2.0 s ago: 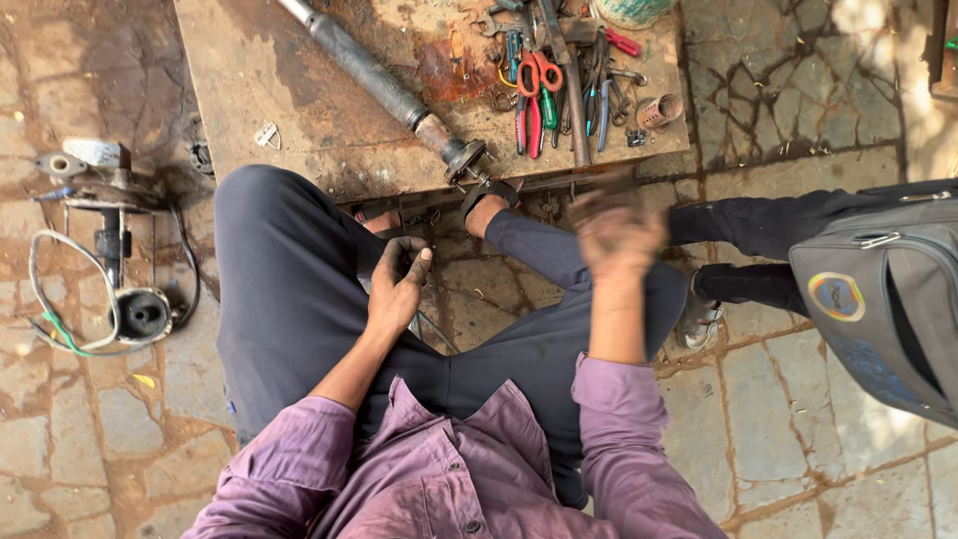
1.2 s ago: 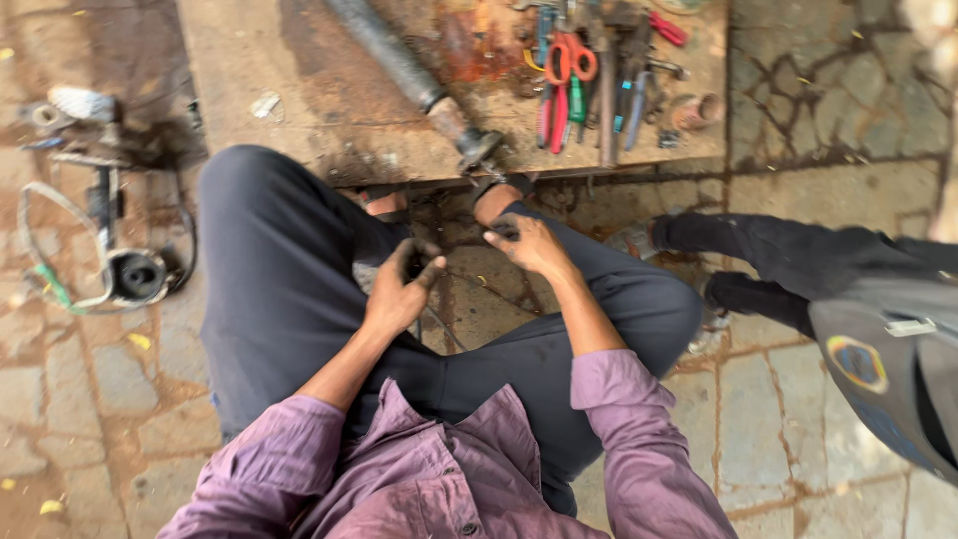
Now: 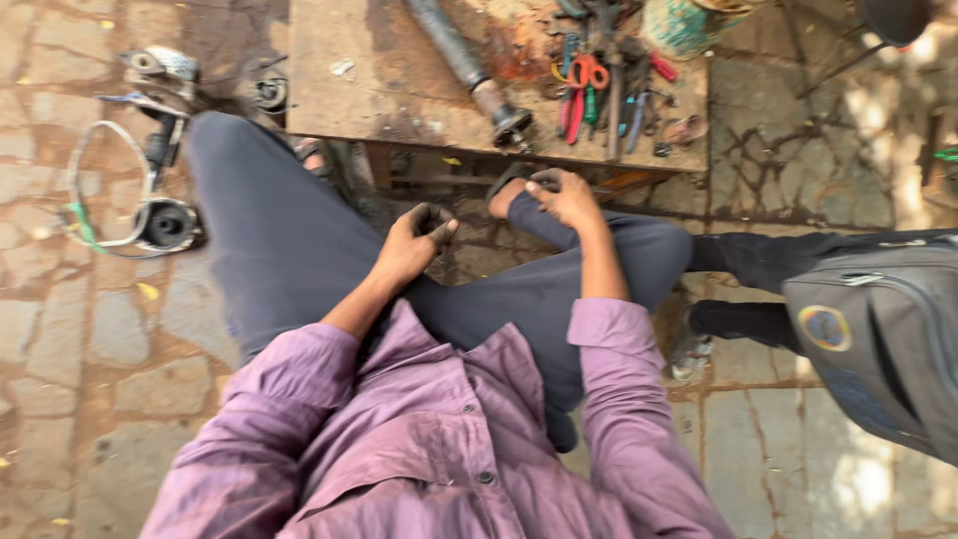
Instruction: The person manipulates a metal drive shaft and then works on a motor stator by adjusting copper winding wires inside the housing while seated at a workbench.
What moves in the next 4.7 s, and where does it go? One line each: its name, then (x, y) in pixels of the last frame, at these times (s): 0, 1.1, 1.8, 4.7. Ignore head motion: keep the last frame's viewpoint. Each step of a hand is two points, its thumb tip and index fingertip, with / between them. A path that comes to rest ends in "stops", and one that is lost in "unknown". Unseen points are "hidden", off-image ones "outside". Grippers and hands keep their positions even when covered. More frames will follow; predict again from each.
metal drive shaft: (454, 48) (454, 48) (481, 55) (480, 65)
left hand: (456, 223)/(452, 224) (435, 210)/(429, 215) (483, 75)/(470, 84) (462, 88)/(457, 82)
right hand: (528, 187)/(535, 181) (507, 185)/(533, 180) (507, 177)/(518, 182) (510, 174)/(526, 182)

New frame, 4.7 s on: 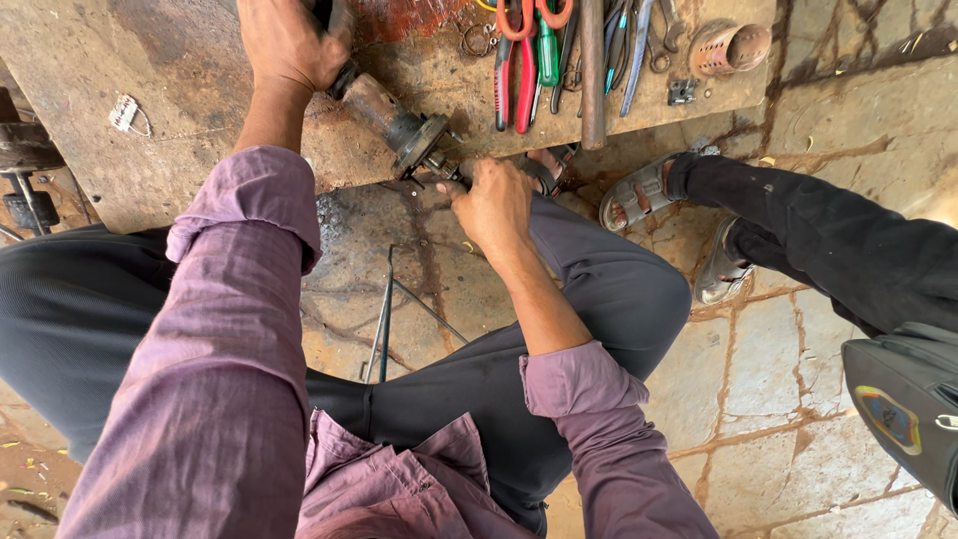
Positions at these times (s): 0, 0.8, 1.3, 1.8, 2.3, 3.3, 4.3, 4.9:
metal drive shaft: (307, 42) (302, 39) (299, 39) (299, 38) (299, 39) outside outside outside
green-handled screwdriver with yellow shaft: (546, 33) (546, 33) (546, 33) (546, 33) (546, 33) (542, 139) (486, 237) (483, 225)
left hand: (330, 10)/outside outside/(331, 15) (339, 0)/outside outside outside/(326, 19) outside (447, 139)/(453, 137) (445, 131)/(448, 139)
right hand: (437, 185)/(466, 186) (441, 183)/(466, 185) (443, 187)/(470, 186) (442, 183)/(470, 180) (440, 194)/(480, 190) (548, 193)/(544, 181) (510, 231)/(506, 230) (510, 222)/(507, 226)

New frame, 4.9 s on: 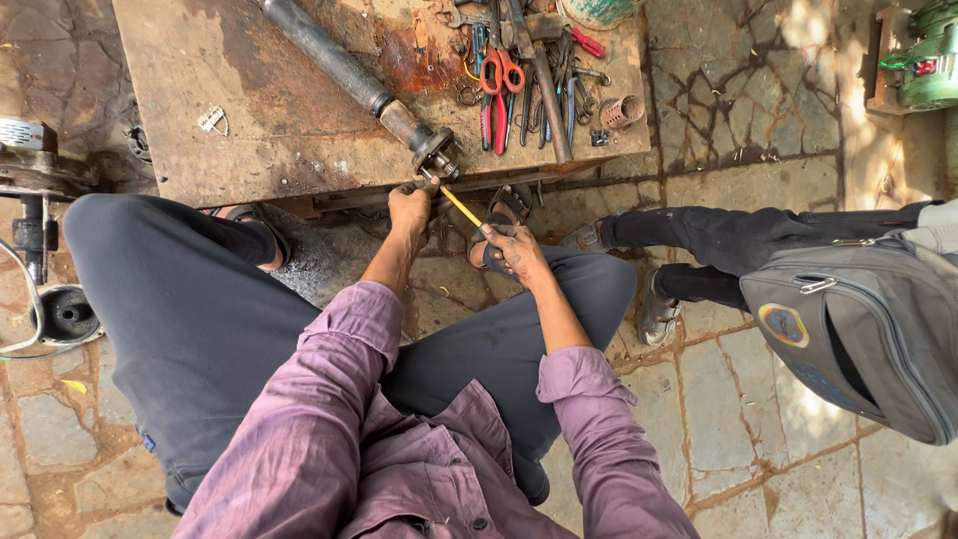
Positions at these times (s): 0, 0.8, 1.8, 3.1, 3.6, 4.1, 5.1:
green-handled screwdriver with yellow shaft: (469, 216) (466, 209) (465, 208) (522, 116) (519, 100) (512, 105) (512, 105)
left hand: (435, 177)/(436, 184) (406, 144)/(440, 175) (421, 142)/(433, 168) (352, 229)/(369, 247) (366, 227)/(380, 246) (373, 229)/(381, 249) (379, 237)/(388, 255)
right hand: (486, 225)/(482, 238) (486, 224)/(483, 233) (476, 224)/(493, 235) (519, 130)/(533, 139) (518, 132)/(534, 109) (472, 198)/(483, 178) (466, 204)/(470, 200)

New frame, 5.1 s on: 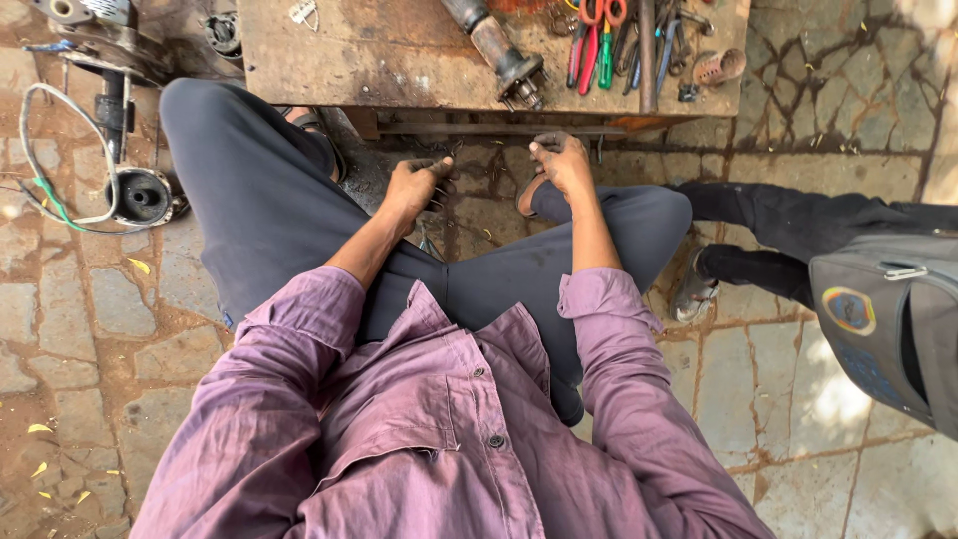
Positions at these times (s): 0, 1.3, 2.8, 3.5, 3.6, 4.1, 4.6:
metal drive shaft: (473, 18) (473, 18) outside outside stops
right hand: (532, 145)/(535, 143) (520, 117)/(548, 101) (512, 106)/(537, 108) (505, 131)/(545, 117) (505, 135)/(543, 122) (506, 139)/(540, 126) (508, 139)/(530, 130)

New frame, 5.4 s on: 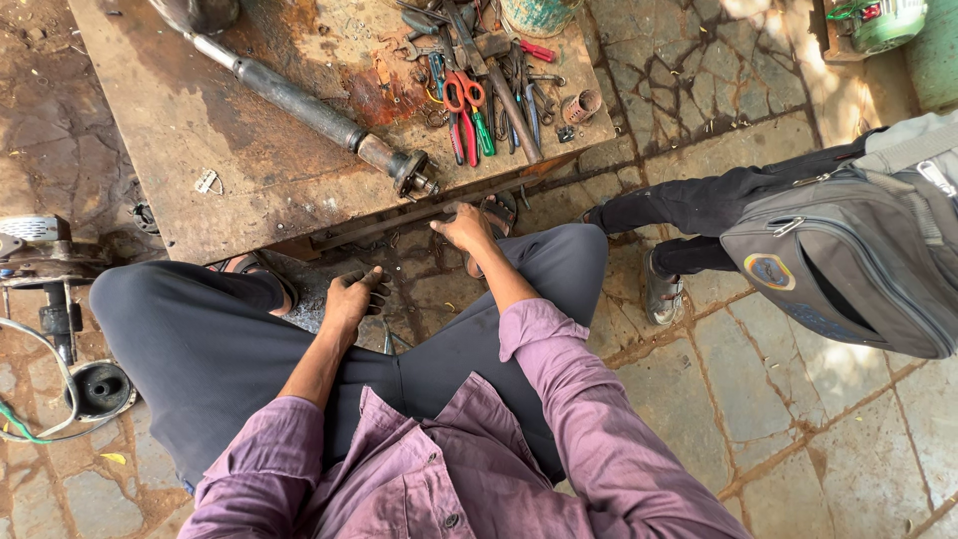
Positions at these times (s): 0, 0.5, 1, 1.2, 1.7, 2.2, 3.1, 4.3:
right hand: (433, 226)/(450, 210) (432, 226)/(450, 210) (432, 228)/(449, 212) (433, 228)/(448, 212) (433, 224)/(457, 207) (435, 216)/(469, 196) (430, 200)/(461, 191) (428, 212)/(458, 198)

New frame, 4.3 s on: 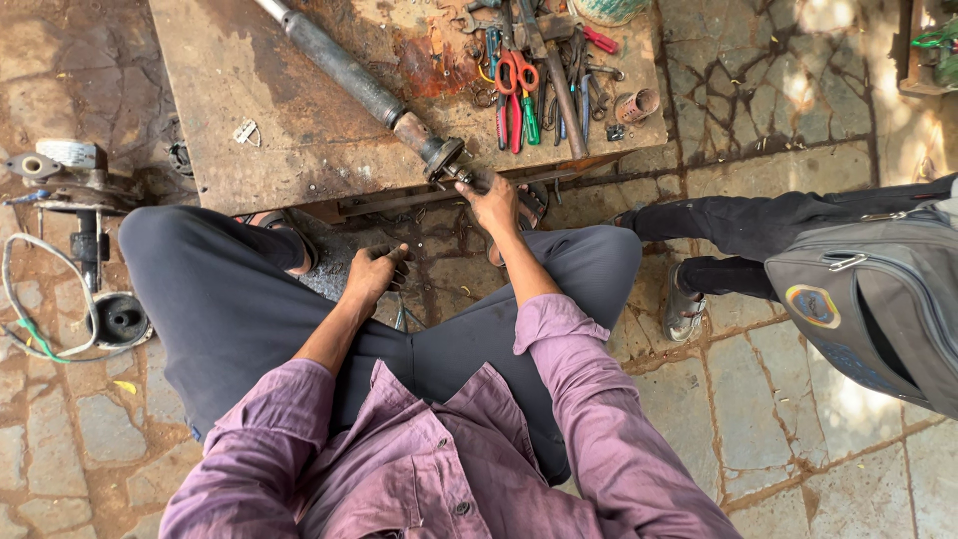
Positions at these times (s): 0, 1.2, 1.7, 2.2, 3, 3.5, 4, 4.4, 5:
folded yellowish banknotes: hidden hidden hidden hidden hidden hidden (379, 480) (483, 256) (473, 258)
left hand: (404, 246)/(409, 261) (404, 245)/(409, 261) (404, 245)/(409, 262) (403, 245)/(407, 263) (388, 247)/(395, 258) (389, 245)/(396, 258) (401, 239)/(405, 255) (436, 246)/(443, 238) (443, 247)/(450, 244)
right hand: (457, 186)/(488, 175) (466, 178)/(493, 180) (466, 176)/(490, 177) (465, 192)/(479, 188) outside/(292, 515) outside/(333, 512) (420, 483)/(398, 457) (487, 263)/(491, 250) (510, 263)/(501, 260)

